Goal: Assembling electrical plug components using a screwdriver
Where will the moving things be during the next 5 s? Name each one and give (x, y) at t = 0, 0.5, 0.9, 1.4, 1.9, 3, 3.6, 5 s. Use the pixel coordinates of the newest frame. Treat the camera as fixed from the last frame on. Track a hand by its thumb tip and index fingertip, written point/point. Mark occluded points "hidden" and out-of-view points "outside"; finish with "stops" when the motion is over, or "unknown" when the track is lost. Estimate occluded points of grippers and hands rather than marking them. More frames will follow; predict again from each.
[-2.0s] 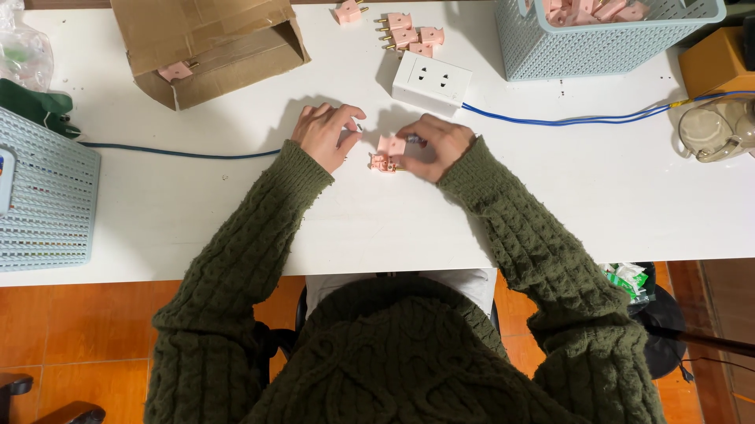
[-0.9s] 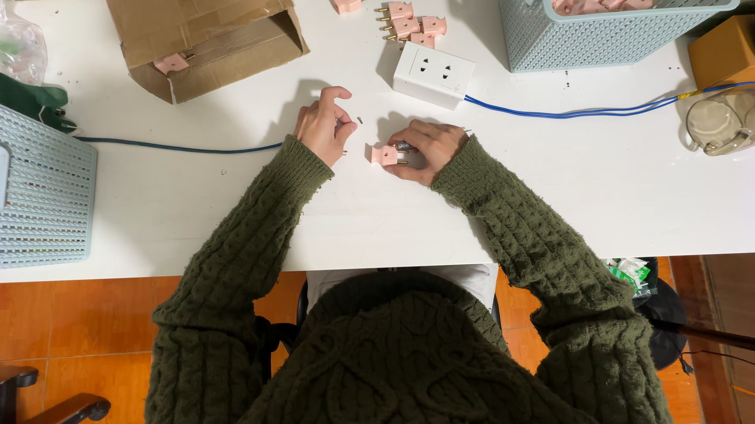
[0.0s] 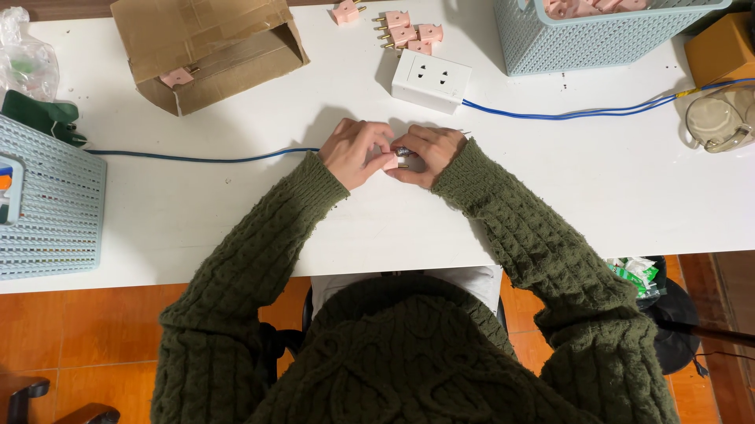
pink plug body with brass pins: (389, 163) (393, 159) (396, 152) (373, 125) (337, 83) (330, 71) (333, 75) (378, 111)
pink plug cover: (388, 160) (391, 154) (394, 148) (370, 123) (335, 83) (330, 72) (334, 77) (378, 111)
clear-handled screwdriver: (402, 152) (408, 147) (413, 142) (420, 121) (383, 135) (381, 126) (380, 126) (412, 99)
left hand: (392, 156)/(393, 133) (394, 159)/(394, 153) (394, 158)/(398, 146) (367, 121)/(370, 117) (332, 90)/(330, 69) (332, 84)/(326, 72) (336, 90)/(331, 78) (367, 115)/(374, 107)
right hand: (389, 172)/(395, 149) (391, 167)/(400, 145) (394, 163)/(400, 142) (391, 141)/(398, 111) (369, 130)/(360, 119) (365, 124)/(360, 118) (360, 130)/(363, 123) (374, 119)/(402, 90)

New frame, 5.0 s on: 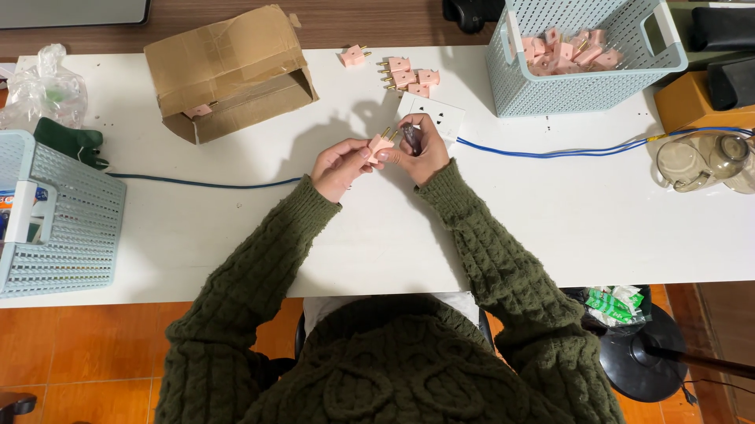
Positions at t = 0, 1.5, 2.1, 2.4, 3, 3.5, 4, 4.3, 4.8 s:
pink plug body with brass pins: (380, 146) (349, 122) stops
pink plug cover: (380, 146) (349, 123) stops
clear-handled screwdriver: (410, 137) (392, 142) (388, 138) (391, 139) (387, 146) stops
left hand: (369, 150)/(376, 142) (338, 129)/(342, 123) (342, 131)/(342, 124) (345, 132)/(345, 124) (345, 137)/(343, 129) stops
right hand: (376, 153)/(401, 128) (393, 143)/(391, 137) (387, 143)/(392, 139) (381, 149)/(396, 134) (380, 151)/(391, 144) (382, 151)/(392, 144) (380, 148)/(386, 141) (375, 157)/(384, 139) (374, 156)/(386, 136)

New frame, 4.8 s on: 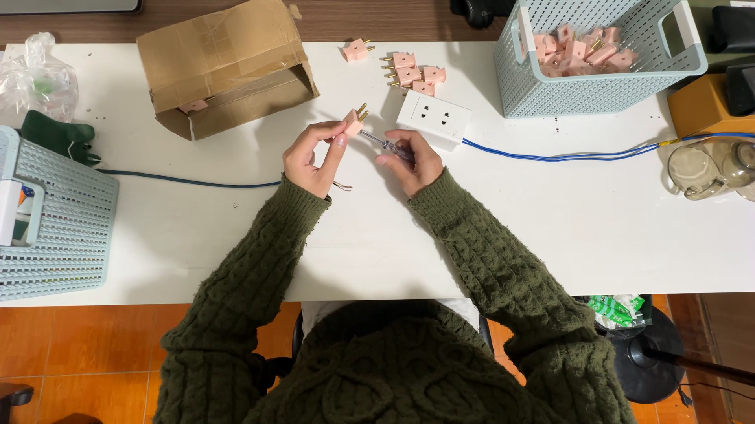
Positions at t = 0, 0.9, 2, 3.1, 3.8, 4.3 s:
pink plug body with brass pins: (353, 122) (353, 123) (348, 121) (338, 116) (276, 126) hidden
pink plug cover: (353, 124) (353, 124) (348, 122) (338, 117) (276, 126) hidden
left hand: (344, 137)/(343, 130) (346, 137)/(345, 130) (341, 134)/(340, 127) (330, 127)/(331, 112) (269, 135)/(254, 108) (248, 134)/(238, 121)
right hand: (377, 157)/(389, 136) (391, 142)/(386, 141) (389, 145)/(386, 143) (386, 155)/(391, 154) (278, 132)/(276, 111) (246, 84)/(252, 78)

